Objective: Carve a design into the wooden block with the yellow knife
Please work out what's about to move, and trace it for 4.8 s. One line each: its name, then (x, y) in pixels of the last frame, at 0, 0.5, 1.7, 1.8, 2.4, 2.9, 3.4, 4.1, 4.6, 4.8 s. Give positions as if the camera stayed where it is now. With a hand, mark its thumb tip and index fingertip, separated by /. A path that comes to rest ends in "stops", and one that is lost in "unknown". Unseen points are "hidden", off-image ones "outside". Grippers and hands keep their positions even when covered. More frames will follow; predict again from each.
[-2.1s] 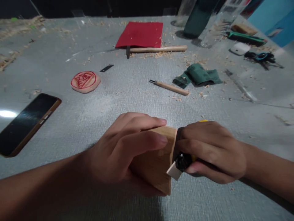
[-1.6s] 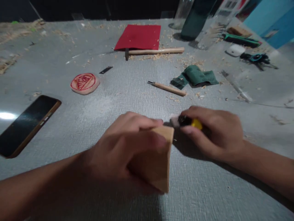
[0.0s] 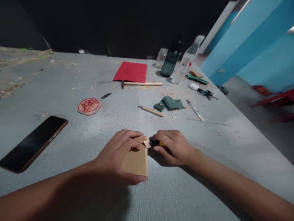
wooden block: (136, 158) (136, 159) (137, 167) (137, 168) (136, 166) (139, 171) (137, 166) (136, 171) stops
yellow and black utility knife: (159, 143) (164, 151) (164, 163) (164, 164) (164, 161) (183, 133) (166, 169) (164, 173) (163, 173) (163, 170)
left hand: (145, 177)/(140, 150) (146, 181)/(138, 150) (147, 196)/(140, 157) (147, 198)/(140, 158) (147, 195)/(140, 156) (147, 200)/(144, 164) (147, 195)/(143, 155) (145, 203)/(143, 162) stops
right hand: (155, 147)/(153, 142) (155, 156)/(154, 149) (157, 173)/(155, 163) (157, 173)/(156, 163) (157, 169)/(156, 157) (174, 132)/(174, 133) (158, 177)/(156, 167) (156, 183)/(154, 171) (156, 183)/(153, 170) (156, 177)/(155, 166)

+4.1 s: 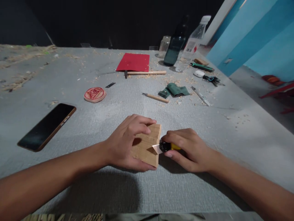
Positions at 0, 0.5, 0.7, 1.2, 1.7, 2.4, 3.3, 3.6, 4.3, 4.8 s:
wooden block: (146, 145) (146, 145) (146, 145) (151, 157) (146, 145) (147, 148) (149, 157) (145, 147) (146, 154) (144, 142)
yellow and black utility knife: (173, 147) (173, 146) (172, 144) (182, 122) (175, 139) (172, 155) (184, 127) (173, 153) (173, 151) (179, 132)
left hand: (155, 175)/(153, 133) (155, 174)/(154, 132) (156, 174)/(154, 132) (156, 183)/(158, 149) (156, 173)/(154, 130) (155, 179)/(155, 137) (154, 189)/(156, 147) (153, 179)/(153, 131) (153, 188)/(152, 139) (148, 180)/(150, 128)
right hand: (166, 155)/(163, 147) (166, 154)/(162, 146) (166, 149)/(163, 143) (173, 122)/(173, 120) (167, 143)/(165, 137) (169, 165)/(162, 155) (173, 130)/(172, 126) (166, 165)/(162, 155) (166, 163)/(163, 155) (170, 134)/(168, 131)

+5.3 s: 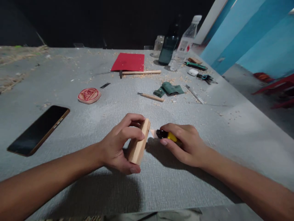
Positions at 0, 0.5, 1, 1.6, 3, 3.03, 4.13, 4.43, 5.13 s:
wooden block: (139, 142) (139, 143) (139, 142) (139, 141) (147, 134) (145, 134) (147, 137) (151, 154) (149, 139)
yellow and black utility knife: (170, 136) (167, 151) (173, 151) (169, 155) (169, 129) (169, 129) (169, 144) (169, 145) (169, 148)
left hand: (140, 181)/(145, 138) (143, 184)/(143, 133) (148, 175)/(140, 138) (149, 171)/(136, 129) (152, 161)/(151, 116) (152, 161)/(151, 115) (156, 165)/(153, 126) (158, 187)/(158, 136) (160, 170)/(154, 127)
right hand: (161, 140)/(160, 135) (160, 159)/(155, 150) (166, 159)/(161, 149) (162, 164)/(156, 152) (158, 129)/(160, 132) (158, 129)/(160, 133) (158, 150)/(162, 152) unknown

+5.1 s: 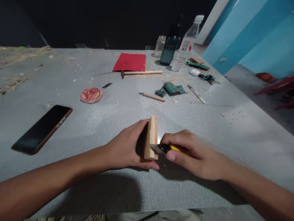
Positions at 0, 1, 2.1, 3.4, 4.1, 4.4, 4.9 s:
wooden block: (151, 139) (154, 144) (154, 146) (154, 146) (155, 144) (152, 140) (153, 139)
yellow and black utility knife: (172, 148) (173, 153) (173, 153) (173, 142) (176, 139) (194, 104) (178, 133)
left hand: (163, 170)/(156, 127) (167, 178)/(159, 137) (166, 180)/(159, 137) (167, 178)/(160, 136) (167, 170)/(159, 130) (163, 166)/(155, 122) (166, 171)/(158, 128)
right hand: (161, 157)/(167, 161) (163, 160)/(163, 161) (163, 162)/(162, 162) (165, 147)/(161, 141) (162, 141)/(170, 148) (180, 103)/(186, 114) (165, 133)/(167, 138)

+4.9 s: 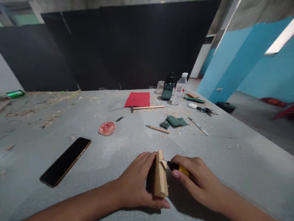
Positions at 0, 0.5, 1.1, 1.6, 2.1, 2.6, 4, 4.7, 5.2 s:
wooden block: (160, 175) (161, 174) (160, 175) (158, 176) (157, 175) (151, 152) (145, 139) (144, 141) (148, 138)
yellow and black utility knife: (181, 169) (180, 172) (181, 177) (181, 179) (181, 176) (177, 158) (157, 137) (155, 138) (160, 121)
left hand: (175, 214)/(164, 163) (176, 218)/(163, 165) (176, 216)/(164, 165) (172, 215)/(162, 162) (165, 208)/(158, 156) (157, 168)/(152, 139) (156, 152)/(148, 137) (155, 156)/(148, 138) (159, 154)/(148, 132)
right hand: (170, 169)/(173, 175) (169, 173)/(172, 178) (174, 181)/(169, 178) (176, 186)/(171, 183) (175, 181)/(170, 179) (167, 159)/(166, 158) (154, 142)/(155, 143) (148, 140)/(149, 147) (155, 122)/(156, 126)

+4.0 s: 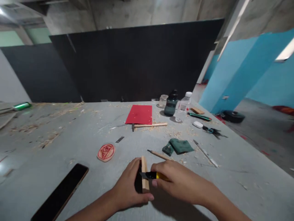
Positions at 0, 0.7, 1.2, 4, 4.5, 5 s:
wooden block: (145, 175) (144, 176) (148, 172) (153, 160) (149, 159) (147, 161)
yellow and black utility knife: (158, 176) (155, 176) (162, 150) hidden hidden (154, 168)
left hand: (157, 199)/(148, 169) (155, 204)/(148, 170) (160, 198)/(149, 161) (157, 185)/(149, 153) (151, 177)/(148, 156) unknown
right hand: (154, 182)/(156, 184) (148, 179)/(149, 187) (156, 153)/(157, 154) unknown

